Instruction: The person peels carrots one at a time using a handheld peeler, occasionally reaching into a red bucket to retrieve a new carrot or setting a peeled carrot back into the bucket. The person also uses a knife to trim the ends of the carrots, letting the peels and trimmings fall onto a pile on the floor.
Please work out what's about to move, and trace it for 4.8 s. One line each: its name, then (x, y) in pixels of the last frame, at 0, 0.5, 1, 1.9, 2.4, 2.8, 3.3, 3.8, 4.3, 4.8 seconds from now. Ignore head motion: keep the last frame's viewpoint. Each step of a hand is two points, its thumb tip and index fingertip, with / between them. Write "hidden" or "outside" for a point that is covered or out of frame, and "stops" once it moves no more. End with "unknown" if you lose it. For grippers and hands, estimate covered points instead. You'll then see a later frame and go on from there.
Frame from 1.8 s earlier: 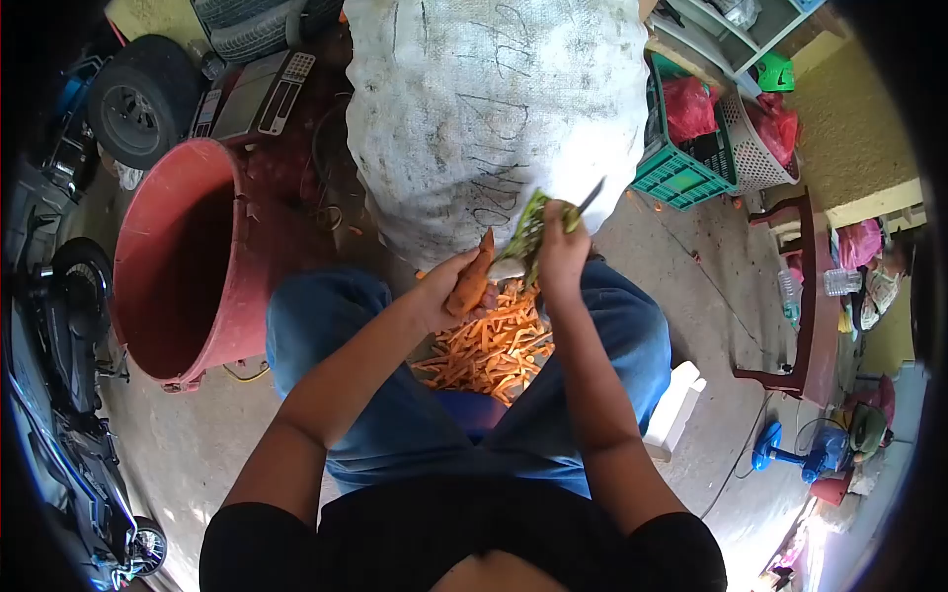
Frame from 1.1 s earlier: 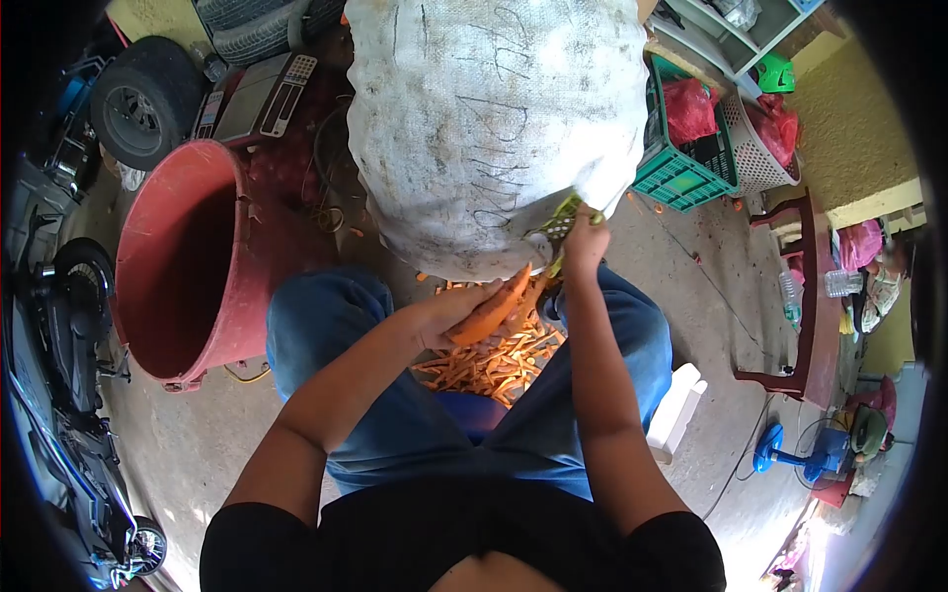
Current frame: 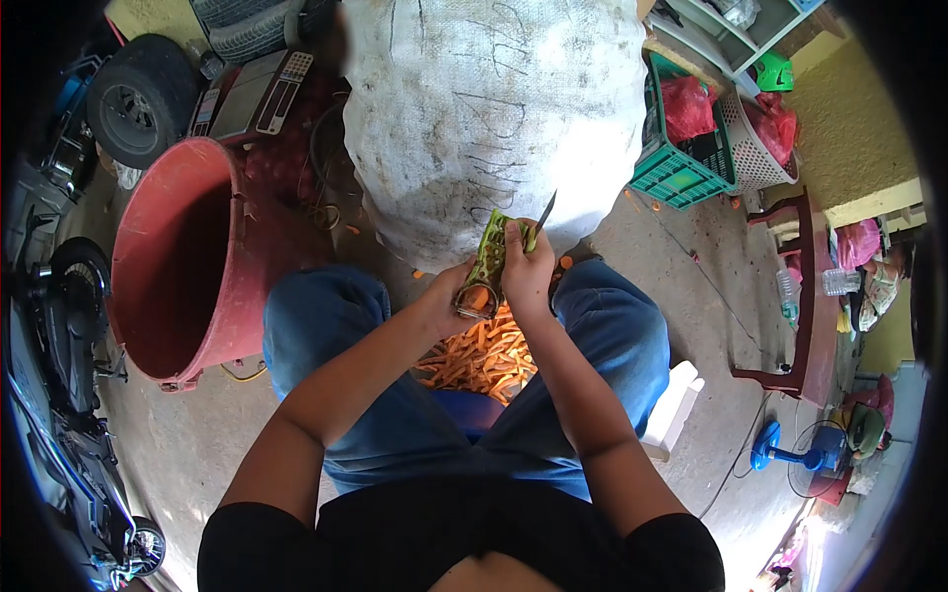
green peeler with grater holes: (487, 260) (573, 227) (489, 258) (539, 232) (505, 246) (546, 227) (502, 244) (560, 225) (488, 258) (559, 220)
small green-handled knife: (541, 221) (616, 215) (544, 221) (598, 212) (548, 225) (599, 215) (551, 215) (609, 215) (545, 220) (603, 209)
left hand: (474, 253)/(495, 264) (494, 270)/(520, 300) (473, 252)/(495, 259) (477, 254)/(491, 276) (475, 260)/(499, 280) (474, 254)/(493, 276) (474, 251)/(498, 271) (473, 245)/(491, 274) (474, 254)/(494, 261) (495, 273)/(526, 294)
right hand: (513, 223)/(509, 229) (605, 202)/(600, 212) (515, 220)/(508, 228) (572, 203)/(559, 209) (536, 214)/(532, 219) (576, 202)/(564, 209) (539, 207)/(533, 215) (593, 202)/(580, 207) (517, 220)/(512, 226) (592, 198)/(588, 204)

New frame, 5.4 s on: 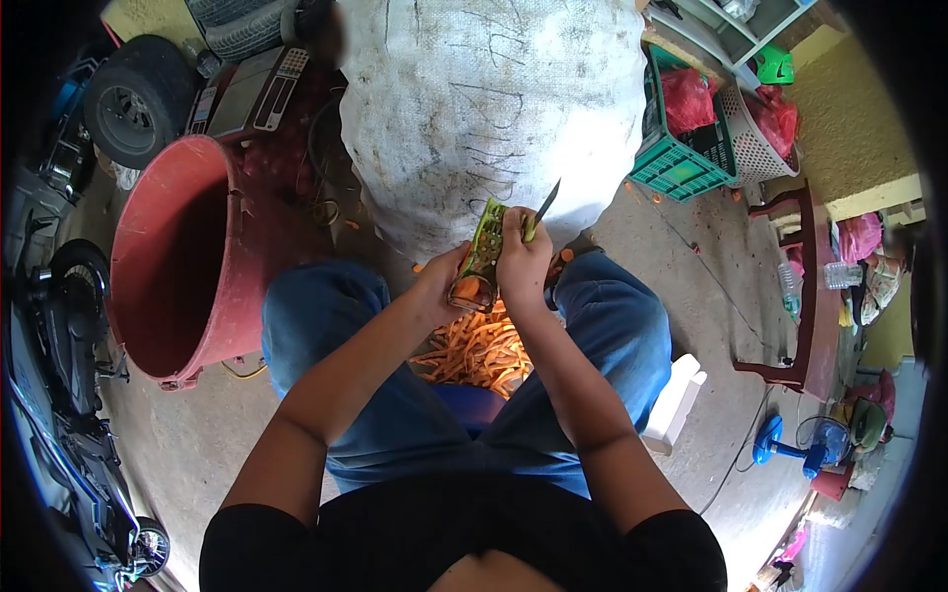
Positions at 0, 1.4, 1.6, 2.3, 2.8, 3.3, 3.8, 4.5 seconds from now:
slender orange carrot: (470, 283) (464, 247) (463, 250) (461, 271) (471, 284) (472, 285) (477, 291) (470, 255)
green peeler with grater holes: (483, 250) (506, 304) (508, 302) (506, 254) (486, 253) (483, 253) (514, 232) (506, 248)
small green-handled knife: (541, 212) (500, 251) (502, 252) (542, 218) (546, 212) (534, 212) (558, 212) (544, 230)
left hand: (467, 241)/(491, 254) (477, 254)/(459, 252) (474, 258)/(457, 255) (459, 240)/(484, 256) (470, 247)/(488, 257) (472, 247)/(489, 254) (477, 249)/(501, 269) (481, 241)/(492, 240)
right hand: (512, 210)/(505, 218) (494, 257)/(508, 265) (494, 258)/(506, 264) (510, 227)/(513, 235) (518, 213)/(507, 221) (508, 215)/(502, 224) (544, 201)/(540, 208) (530, 221)/(526, 229)

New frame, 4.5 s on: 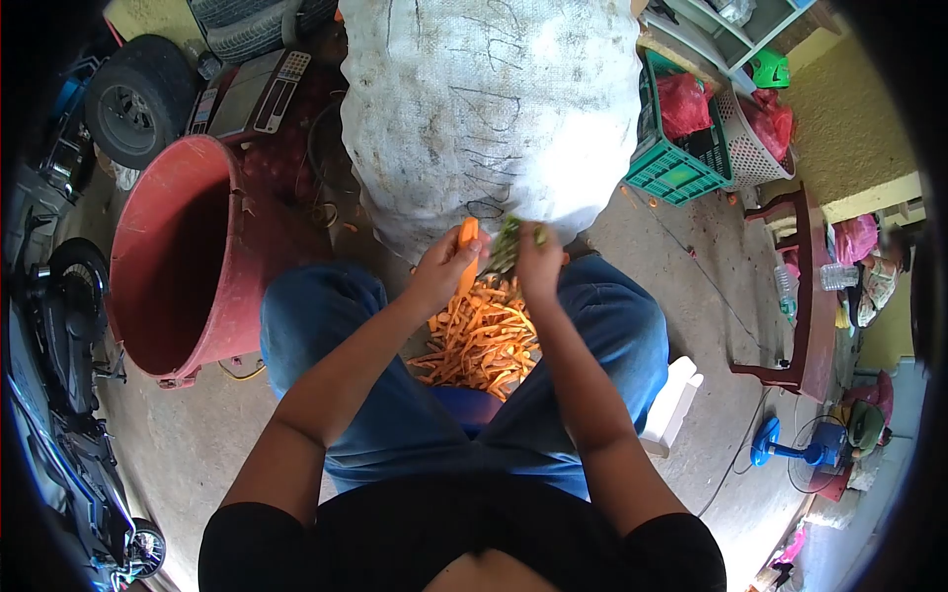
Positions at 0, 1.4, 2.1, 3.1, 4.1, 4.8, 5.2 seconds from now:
slender orange carrot: (468, 255) (450, 247) (178, 231) (464, 249) outside hidden hidden
green peeler with grater holes: (504, 249) (484, 298) (502, 304) (588, 222) (609, 215) (599, 213) (600, 212)
small green-handled knife: (541, 231) (489, 248) (486, 260) (642, 211) (650, 207) (641, 194) (638, 199)
left hand: (479, 241)/(490, 240) (449, 263)/(440, 251) (185, 239)/(170, 241) (470, 268)/(442, 262) outside outside outside
right hand: (527, 223)/(524, 230) (474, 255)/(487, 259) (487, 271)/(494, 270) (620, 201)/(609, 204) (638, 197)/(628, 201) (625, 189)/(616, 197) (622, 189)/(613, 195)

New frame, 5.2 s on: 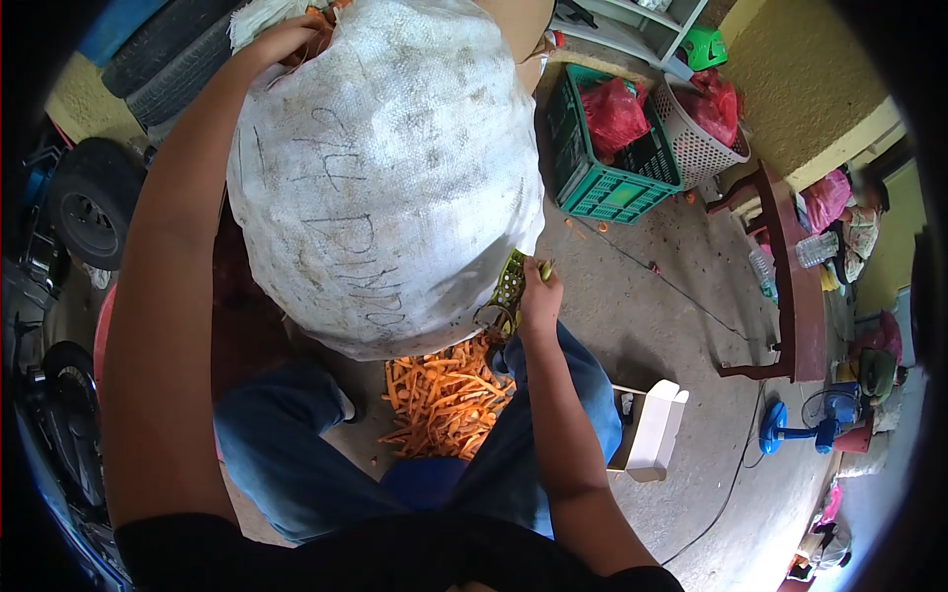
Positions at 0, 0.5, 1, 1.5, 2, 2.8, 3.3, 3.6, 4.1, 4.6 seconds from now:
thick orange carrot: hidden hidden outside (355, 363) (393, 403) (401, 424) (397, 405) (390, 393) (404, 420) (391, 401)
green peeler with grater holes: (508, 290) (503, 279) (503, 282) (485, 311) (432, 344) (469, 313) (399, 359) (438, 328) (458, 312) (385, 375)
small green-handled knife: (550, 265) (546, 253) (545, 254) (531, 284) (483, 311) (512, 291) (435, 326) (487, 302) (498, 286) (422, 327)
left hand: (323, 30)/(324, 29) (331, 19)/(323, 19) outside (335, 315)/(366, 331) (382, 373)/(406, 376) (394, 395)/(416, 406) (382, 367)/(407, 379) (382, 367)/(410, 379) (395, 396)/(423, 414) (374, 363)/(399, 369)
right hand: (529, 259)/(522, 266) (522, 251)/(519, 258) (524, 250)/(523, 259) (505, 283)/(498, 284) (453, 313)/(445, 314) (493, 281)/(492, 290) (416, 320)/(419, 327) (461, 299)/(454, 310) (481, 281)/(480, 289) (398, 335)/(402, 340)

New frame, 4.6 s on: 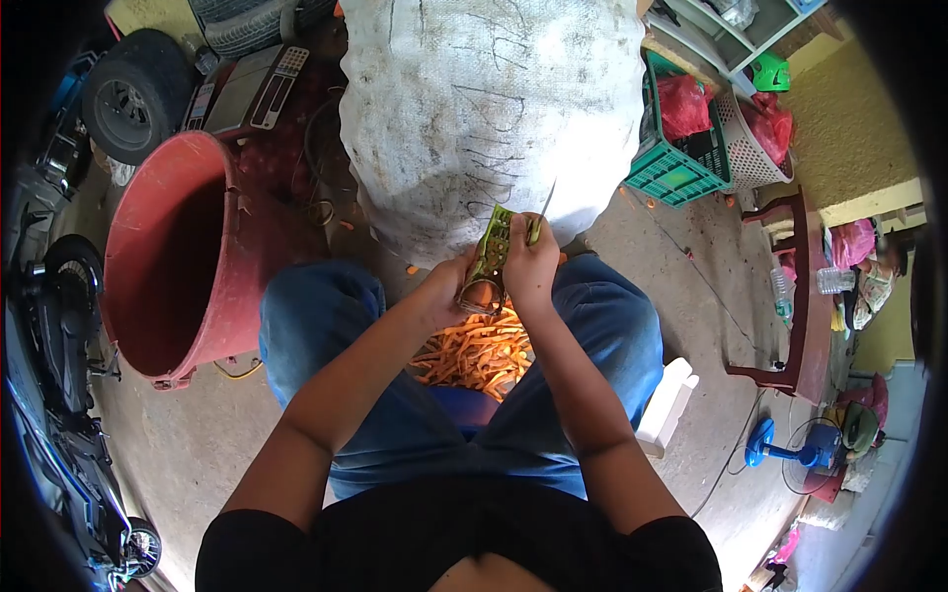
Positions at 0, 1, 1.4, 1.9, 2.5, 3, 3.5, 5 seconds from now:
thick orange carrot: (480, 290) (494, 310) (479, 293) (487, 293) (492, 298) (481, 287) (487, 281) (495, 305)
green peeler with grater holes: (490, 256) (560, 223) (490, 256) (580, 218) (541, 226) (496, 253) (561, 223) (539, 222)
small green-handled knife: (542, 215) (603, 210) (546, 219) (635, 206) (588, 210) (554, 217) (622, 204) (586, 211)
left hand: (471, 248)/(498, 258) (488, 277)/(505, 293) (476, 247)/(498, 261) (488, 260)/(505, 293) (490, 261)/(512, 282) (476, 243)/(502, 253) (494, 250)/(515, 274) (490, 269)/(510, 286)
right hand: (519, 216)/(515, 225) (592, 200)/(584, 209) (519, 216)/(515, 222) (612, 199)/(602, 209) (571, 199)/(566, 210) (527, 215)/(523, 221) (597, 195)/(583, 206) (569, 198)/(563, 207)

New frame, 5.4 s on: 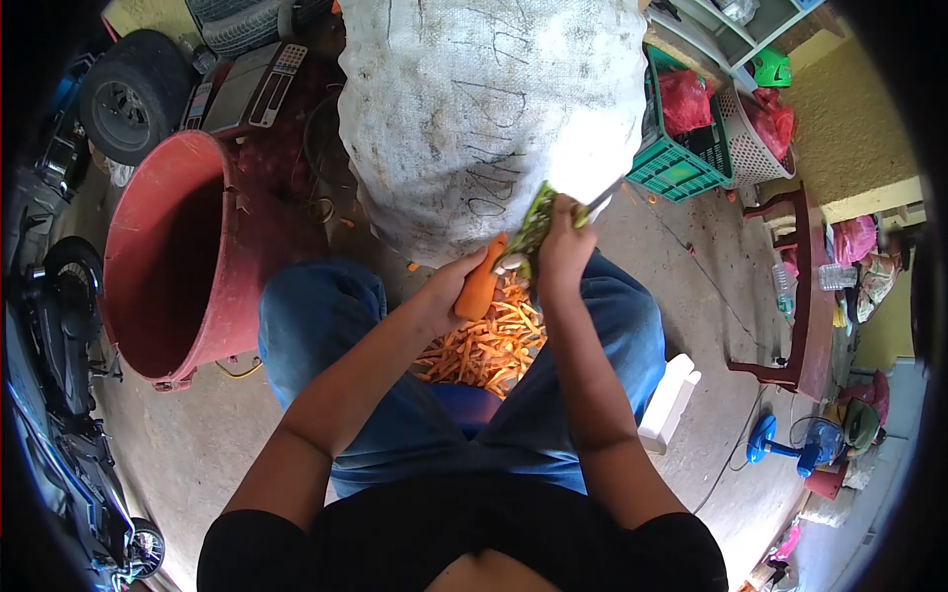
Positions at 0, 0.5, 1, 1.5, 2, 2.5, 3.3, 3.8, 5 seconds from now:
thick orange carrot: (480, 281) (503, 309) (482, 291) (484, 286) (483, 291) (480, 286) (456, 251) (456, 272) (470, 267)
green peeler with grater holes: (530, 229) (585, 216) (497, 256) (559, 221) (496, 253) (554, 224) (515, 300) (517, 234) (530, 237)
small green-handled knife: (595, 204) (629, 209) (557, 218) (614, 206) (550, 215) (605, 204) (507, 246) (576, 201) (574, 216)
left hand: (479, 252)/(501, 265) (498, 273)/(518, 295) (477, 248)/(503, 261) (482, 253)/(504, 283) (477, 247)/(504, 262) (487, 254)/(506, 275) (479, 249)/(481, 243) (456, 237)/(479, 254) (490, 258)/(500, 258)
right hand: (564, 198)/(548, 212) (617, 193)/(604, 200) (530, 212)/(523, 219) (597, 194)/(583, 202) (527, 213)/(520, 220) (585, 194)/(573, 202) (505, 260)/(515, 262) (546, 201)/(534, 208) (559, 205)/(554, 214)

